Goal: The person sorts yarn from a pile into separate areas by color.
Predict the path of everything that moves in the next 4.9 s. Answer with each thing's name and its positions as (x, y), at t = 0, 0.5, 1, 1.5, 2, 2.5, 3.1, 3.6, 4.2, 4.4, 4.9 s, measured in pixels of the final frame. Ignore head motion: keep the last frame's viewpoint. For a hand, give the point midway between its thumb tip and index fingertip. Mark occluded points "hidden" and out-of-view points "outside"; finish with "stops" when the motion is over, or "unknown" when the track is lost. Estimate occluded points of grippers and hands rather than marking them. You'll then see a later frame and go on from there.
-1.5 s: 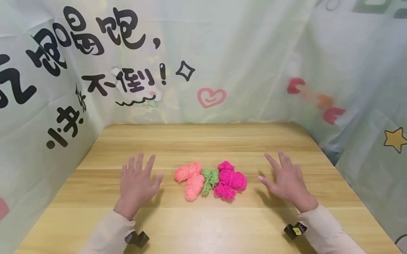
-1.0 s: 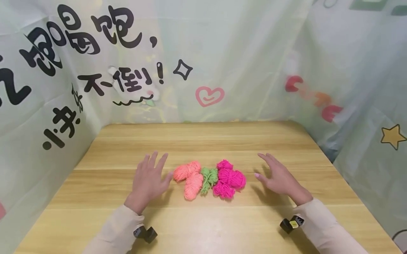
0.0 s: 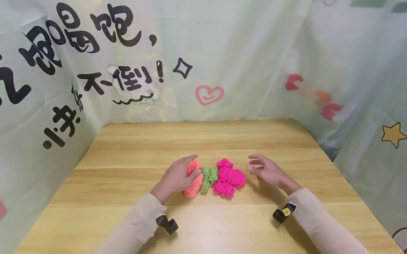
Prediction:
large magenta yarn skein: (233, 177) (233, 177) (233, 177) (233, 177) (232, 178) (233, 176) (237, 177) (240, 175) (244, 171) (244, 171) (246, 166)
left hand: (201, 164) (210, 164) (218, 163) (226, 159) (229, 163) stops
right hand: (252, 163) (248, 162) (244, 167) (241, 169) (238, 175) (239, 177) (239, 175) (242, 172) (245, 170) (246, 169) (248, 160)

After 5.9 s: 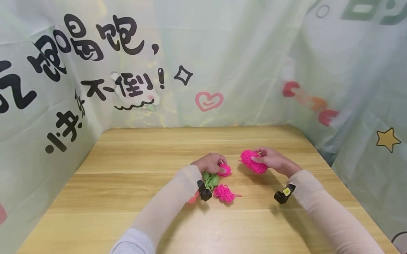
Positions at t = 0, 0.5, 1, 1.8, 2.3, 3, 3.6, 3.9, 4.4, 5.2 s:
large magenta yarn skein: (254, 162) (257, 160) (261, 157) (262, 153) (263, 150) (265, 148) (267, 148) stops
small magenta yarn ball: (225, 170) (225, 170) (225, 170) (225, 169) (226, 169) (228, 167) (234, 162) (237, 160) (240, 159) (244, 156)
left hand: (230, 170) (230, 170) (230, 169) (231, 168) (232, 168) (234, 165) (241, 160) (243, 159) (245, 158) (249, 154)
right hand: (256, 157) (261, 155) (265, 153) (266, 149) (267, 147) (270, 145) (272, 145) (274, 145) stops

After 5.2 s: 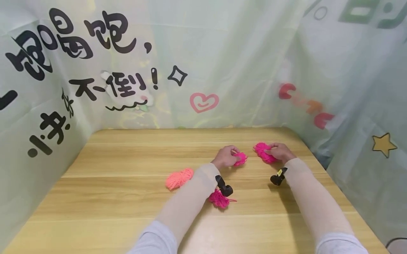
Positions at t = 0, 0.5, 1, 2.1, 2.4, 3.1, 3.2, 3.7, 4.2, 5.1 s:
small magenta yarn ball: (240, 159) (243, 158) (251, 158) (257, 159) stops
left hand: (245, 157) (247, 155) (253, 156) (256, 154) (254, 154) (239, 148) (236, 149) (218, 161) (199, 170) (194, 182)
right hand: (271, 150) (271, 150) (272, 150) (272, 149) (275, 148) (272, 136) (268, 137) (248, 152) (232, 171) (223, 193)

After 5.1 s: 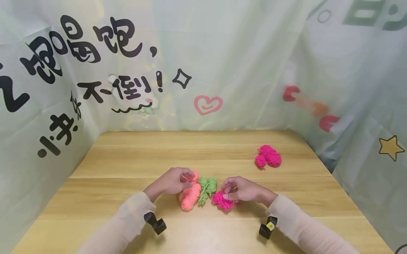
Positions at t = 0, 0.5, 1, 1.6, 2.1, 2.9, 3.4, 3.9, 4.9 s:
loose magenta yarn bundle: (223, 201) (222, 201) (224, 200) (225, 198) (226, 192) (230, 185) (232, 181) (234, 177) (237, 172)
left hand: (197, 183) (196, 189) stops
right hand: (226, 195) (225, 200) (226, 201) (228, 199) (230, 193) (232, 183) (234, 180) (235, 176) (238, 171)

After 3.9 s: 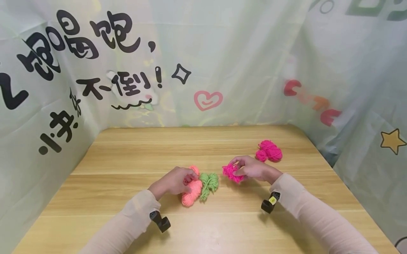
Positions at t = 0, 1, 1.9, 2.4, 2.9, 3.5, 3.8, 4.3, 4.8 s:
loose magenta yarn bundle: (234, 173) (237, 168) (242, 164) (245, 162) (250, 160) (253, 158) stops
right hand: (235, 171) (239, 167) (244, 162) (247, 160) (252, 158) (256, 156) (257, 156) (256, 159) (260, 157)

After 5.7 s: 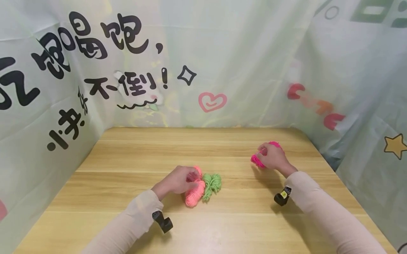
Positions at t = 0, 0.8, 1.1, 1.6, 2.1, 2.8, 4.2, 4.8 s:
small green yarn bundle: (217, 181) (217, 181) (217, 181) (217, 181) (217, 181) (217, 183) (222, 183) (225, 183)
left hand: (201, 184) (205, 168) (206, 167) (208, 166) (212, 171) (213, 179) (213, 175) (219, 182)
right hand: (261, 153) (244, 158) (236, 166) (227, 173) (224, 175) (222, 181) (228, 179) (230, 178)

